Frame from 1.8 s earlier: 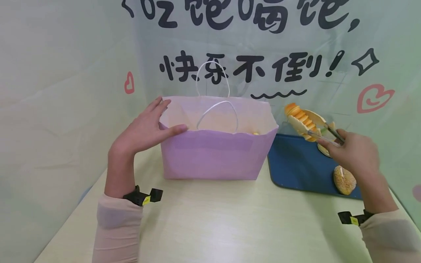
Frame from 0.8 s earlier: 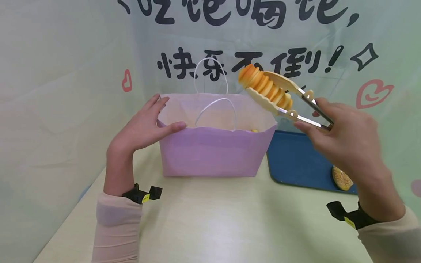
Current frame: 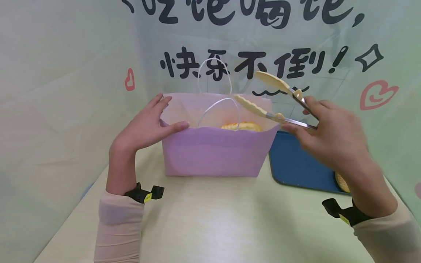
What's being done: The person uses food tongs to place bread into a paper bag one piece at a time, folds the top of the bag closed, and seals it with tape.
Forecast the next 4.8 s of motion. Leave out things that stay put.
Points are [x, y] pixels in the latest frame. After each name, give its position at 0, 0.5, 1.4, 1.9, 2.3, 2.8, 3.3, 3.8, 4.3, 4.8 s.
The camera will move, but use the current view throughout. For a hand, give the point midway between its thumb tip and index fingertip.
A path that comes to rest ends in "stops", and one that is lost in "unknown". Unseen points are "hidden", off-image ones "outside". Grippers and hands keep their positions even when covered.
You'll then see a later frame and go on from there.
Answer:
cream-tipped metal tongs: [287, 107] [316, 108] [350, 136] [350, 146] [350, 149] [350, 150] [351, 151] [349, 140] [340, 125] [320, 107]
round crosshatched yellow bun: [331, 146] [331, 146] [331, 146] [331, 146] [337, 144] [337, 145] [338, 144] [334, 132] [319, 111] [285, 87]
right hand: [286, 117] [312, 123] [345, 147] [345, 155] [343, 155] [344, 160] [345, 159] [345, 149] [336, 137] [315, 122]

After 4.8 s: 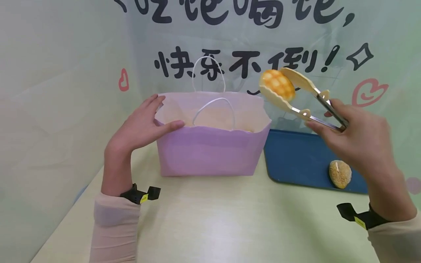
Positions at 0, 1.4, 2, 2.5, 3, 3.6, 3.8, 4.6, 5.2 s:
cream-tipped metal tongs: [312, 105] [223, 100] [235, 99] [271, 101] [318, 114] [354, 146] [358, 158] [358, 179] [358, 180]
round crosshatched yellow bun: [277, 86] [191, 99] hidden hidden hidden hidden hidden hidden hidden
right hand: [308, 120] [226, 111] [239, 113] [271, 110] [315, 121] [353, 152] [356, 165] [357, 191] [359, 183]

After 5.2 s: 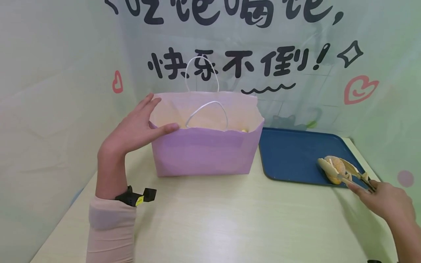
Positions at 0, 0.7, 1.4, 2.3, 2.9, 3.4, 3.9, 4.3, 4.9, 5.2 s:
cream-tipped metal tongs: [351, 175] [345, 152] hidden [243, 99] [216, 102] [206, 100] [228, 96] [260, 95] [315, 111] [333, 115]
oval sesame bun: [334, 169] [323, 139] [287, 100] [221, 92] [199, 101] [176, 126] hidden hidden hidden hidden
right hand: [352, 179] [345, 155] [317, 125] [252, 105] [229, 106] [215, 106] [237, 106] [280, 104] [334, 122] [341, 129]

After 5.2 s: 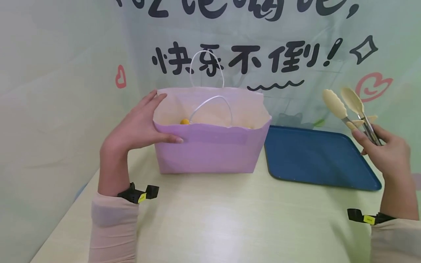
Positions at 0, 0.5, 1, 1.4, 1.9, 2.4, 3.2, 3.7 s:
purple paper bag: [210, 134] [210, 134] [210, 134] [210, 134] [210, 134] [210, 134] [210, 128] [218, 109]
cream-tipped metal tongs: [355, 120] [365, 145] [365, 159] [365, 162] [365, 164] [369, 160] stops
right hand: [352, 129] [360, 152] [362, 163] [362, 165] [359, 169] [343, 145] [254, 139] [256, 118]

